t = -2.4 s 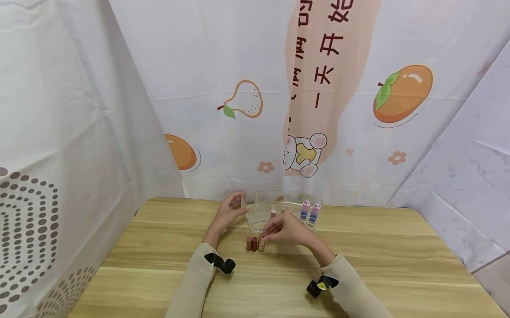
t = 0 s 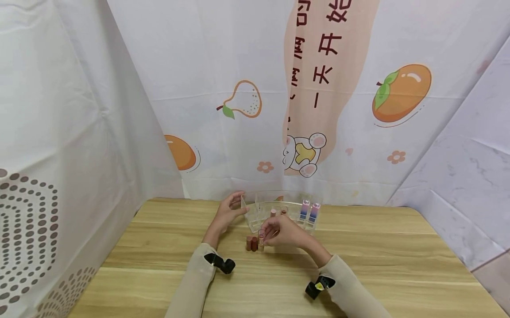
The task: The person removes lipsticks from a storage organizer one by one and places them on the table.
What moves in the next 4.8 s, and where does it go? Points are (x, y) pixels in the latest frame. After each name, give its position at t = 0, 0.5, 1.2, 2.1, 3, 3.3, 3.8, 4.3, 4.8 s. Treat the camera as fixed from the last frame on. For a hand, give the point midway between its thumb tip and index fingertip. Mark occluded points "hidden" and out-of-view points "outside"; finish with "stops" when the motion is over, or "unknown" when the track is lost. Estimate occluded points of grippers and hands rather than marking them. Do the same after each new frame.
right hand: (261, 243) (260, 244) (269, 225) (284, 210) (283, 212) stops

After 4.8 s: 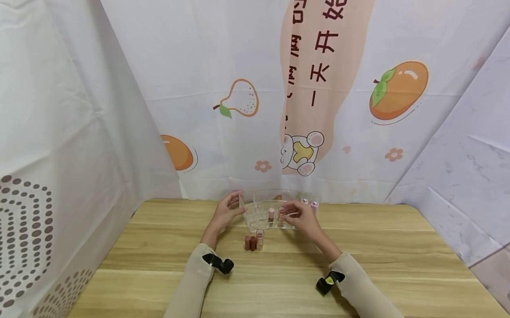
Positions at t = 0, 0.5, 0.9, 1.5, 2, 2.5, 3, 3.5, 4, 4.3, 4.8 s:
clear square peach lipstick with pink top: (281, 216) (282, 216) (281, 216) (282, 215) (282, 215) (283, 217) (280, 219) (276, 224) (272, 230) (271, 234) (268, 238)
right hand: (281, 214) (282, 212) (283, 209) (282, 209) (283, 209) (282, 210) (280, 213) (276, 220) (272, 226) (270, 229) (269, 233)

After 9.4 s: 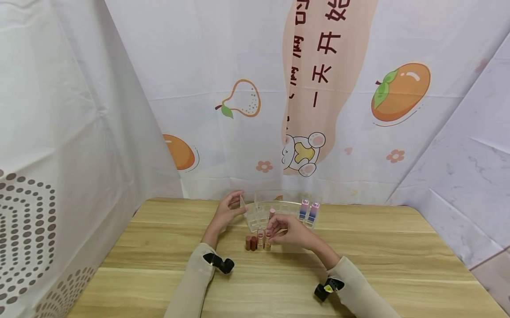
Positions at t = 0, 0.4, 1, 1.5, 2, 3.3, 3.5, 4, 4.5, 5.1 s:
right hand: (267, 239) (267, 239) (265, 239) (265, 238) (268, 229) (272, 210) (272, 211) (271, 214) stops

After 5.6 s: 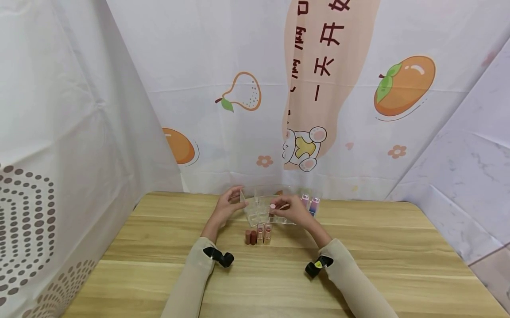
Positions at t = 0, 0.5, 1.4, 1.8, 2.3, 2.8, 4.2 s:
round mauve lipstick with pale pink cap: (272, 211) (273, 211) (275, 208) (277, 207) (279, 206) (279, 210) (276, 224)
right hand: (269, 210) (271, 210) (273, 207) (274, 206) (276, 206) (276, 209) (275, 223)

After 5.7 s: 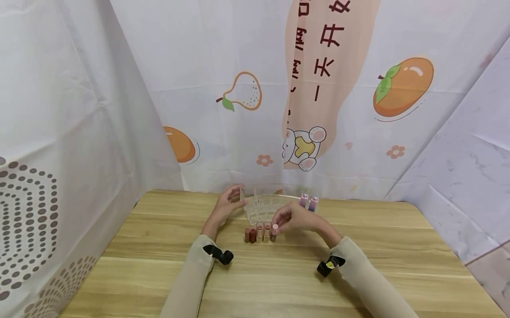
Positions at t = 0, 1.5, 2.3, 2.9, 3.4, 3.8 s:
right hand: (273, 234) (274, 226) (283, 207) (304, 191) (313, 192) (316, 196)

